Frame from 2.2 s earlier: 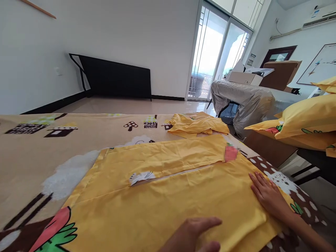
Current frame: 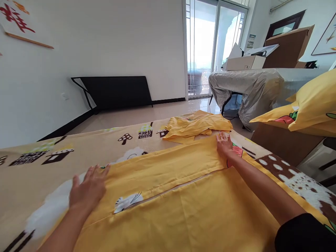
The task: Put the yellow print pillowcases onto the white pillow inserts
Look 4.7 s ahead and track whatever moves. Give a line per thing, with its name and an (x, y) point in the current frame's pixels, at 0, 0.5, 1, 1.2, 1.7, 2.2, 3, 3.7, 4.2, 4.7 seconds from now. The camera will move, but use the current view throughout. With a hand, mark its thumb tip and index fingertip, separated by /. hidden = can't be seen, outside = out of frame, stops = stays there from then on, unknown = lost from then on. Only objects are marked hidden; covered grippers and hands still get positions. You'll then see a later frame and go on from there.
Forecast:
right hand: (214, 144)/(214, 137) (171, 161)/(169, 155) (181, 158)/(181, 150) (194, 153)/(194, 146) (220, 146)/(220, 140) (204, 155)/(202, 150) (212, 165)/(209, 158) (208, 171)/(204, 161) (187, 219)/(178, 199) (187, 216)/(178, 195)

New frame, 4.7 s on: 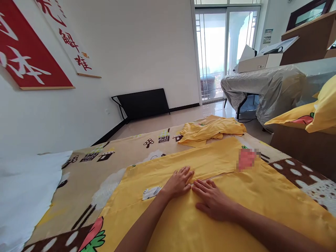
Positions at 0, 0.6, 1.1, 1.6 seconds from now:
left hand: (190, 185)/(194, 172) (192, 178)/(193, 163) (191, 170)/(189, 158) (187, 163)/(185, 155)
right hand: (197, 206)/(191, 189) (200, 206)/(195, 199) (201, 220)/(200, 214) (199, 240)/(203, 236)

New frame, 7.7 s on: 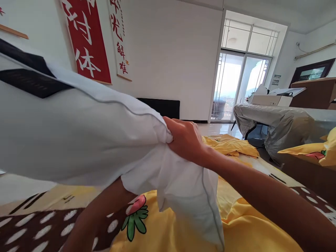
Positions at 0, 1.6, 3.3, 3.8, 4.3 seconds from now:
white pillow insert with dark panel: (105, 137) (250, 182) (244, 184) (244, 186) (254, 163)
left hand: (143, 176)/(143, 166) (218, 172)/(216, 160) (189, 160)/(183, 162) (189, 163)/(183, 162) (214, 171)/(218, 166)

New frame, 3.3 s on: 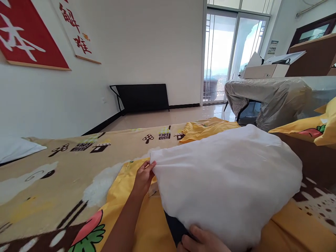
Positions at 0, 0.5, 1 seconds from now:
white pillow insert with dark panel: (226, 182) (226, 183) (228, 174)
left hand: (158, 161)/(153, 164) (160, 164)/(155, 162) (170, 191)/(180, 178)

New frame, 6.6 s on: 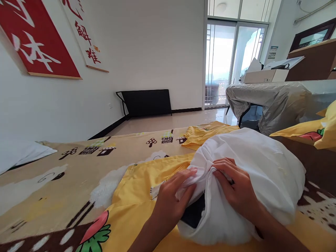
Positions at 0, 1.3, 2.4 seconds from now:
left hand: (194, 185)/(199, 175) (192, 221)/(203, 234) (193, 206)/(176, 217)
right hand: (216, 171)/(211, 174) (234, 149)/(230, 152) (225, 154)/(222, 148)

